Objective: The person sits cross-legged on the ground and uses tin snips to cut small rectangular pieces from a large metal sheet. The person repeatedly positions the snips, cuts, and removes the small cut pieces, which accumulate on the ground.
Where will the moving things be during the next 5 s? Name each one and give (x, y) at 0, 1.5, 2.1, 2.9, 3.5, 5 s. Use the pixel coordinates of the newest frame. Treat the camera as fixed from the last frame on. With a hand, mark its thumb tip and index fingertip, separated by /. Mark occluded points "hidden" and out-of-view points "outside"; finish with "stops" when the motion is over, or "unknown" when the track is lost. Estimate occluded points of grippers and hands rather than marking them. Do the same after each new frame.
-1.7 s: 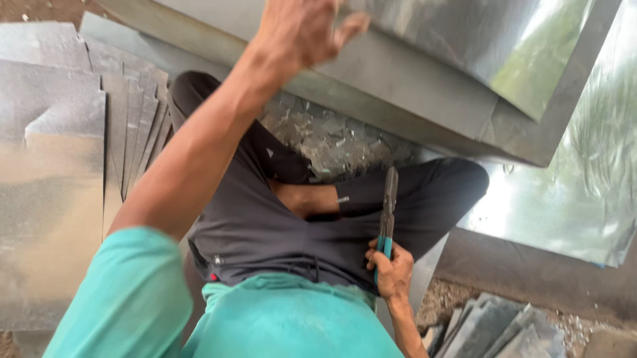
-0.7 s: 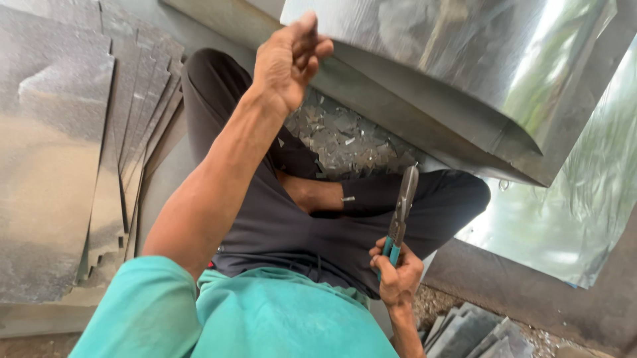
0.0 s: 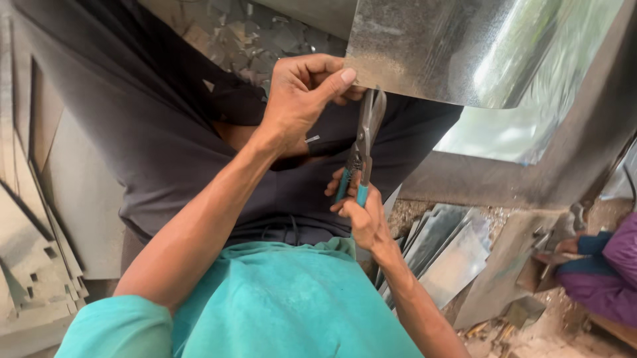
tin snips with teal handles: (362, 151) (375, 165) (349, 150) (351, 120) (343, 146) (378, 120)
large shiny metal sheet: (448, 45) outside (296, 16) (296, 38) (221, 4) (352, 0)
left hand: (347, 73)/(355, 69) (342, 38)/(336, 35) (340, 51)/(331, 42) (338, 61)/(334, 49) (303, 57)/(277, 38) (372, 38)/(370, 36)
right hand: (347, 206)/(336, 175) (346, 206)/(338, 182) (334, 201)/(317, 157) (334, 166)/(329, 159) (337, 189)/(330, 186) (349, 170)/(338, 139)

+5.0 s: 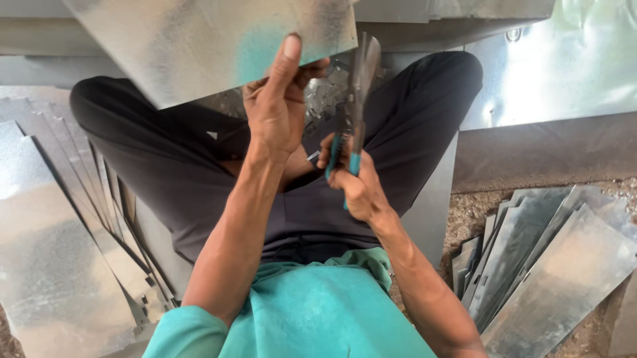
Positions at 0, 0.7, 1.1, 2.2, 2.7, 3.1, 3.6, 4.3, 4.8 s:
tin snips with teal handles: (355, 119) (353, 119) (354, 119) (274, 115) (289, 100) (413, 124) (363, 136) (285, 142) (308, 138)
large shiny metal sheet: (219, 40) (256, 58) (250, 62) (94, 68) (122, 58) (200, 53) (200, 53) (298, 46) (294, 25)
left hand: (292, 52)/(302, 48) (336, 63)/(339, 51) (337, 66)/(338, 50) (181, 120)/(137, 79) (207, 119)/(164, 77) (306, 76)/(298, 74) (295, 91)/(276, 72) (217, 113)/(203, 91) (202, 79)/(168, 57)
right hand: (336, 177)/(322, 150) (331, 181)/(321, 167) (338, 180)/(328, 167) (315, 168)/(296, 140) (329, 137)/(338, 133) (426, 176)/(415, 166) (377, 185)/(367, 178) (307, 191)/(289, 169) (334, 181)/(334, 178)

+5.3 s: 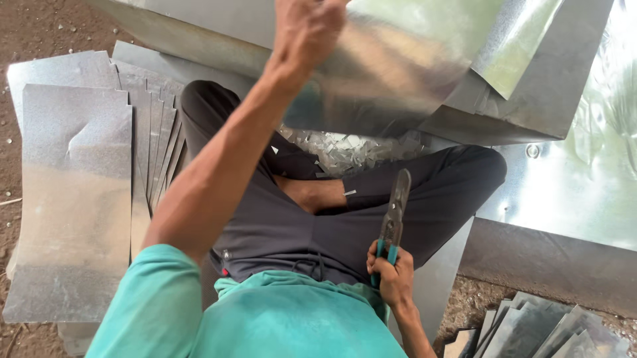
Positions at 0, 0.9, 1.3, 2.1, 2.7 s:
tin snips with teal handles: (393, 224) (359, 162) (349, 126) (382, 134) (400, 222)
large shiny metal sheet: (388, 60) (361, 30) (333, 13) (323, 22) (370, 57)
left hand: outside/(320, 17) (269, 110)/(274, 98) (270, 112)/(273, 101) (265, 98)/(266, 101) (342, 109)/(345, 127)
right hand: (378, 265)/(371, 257) (392, 202)/(379, 184) (385, 162)/(378, 152) (417, 154)/(421, 155) (409, 262)/(407, 261)

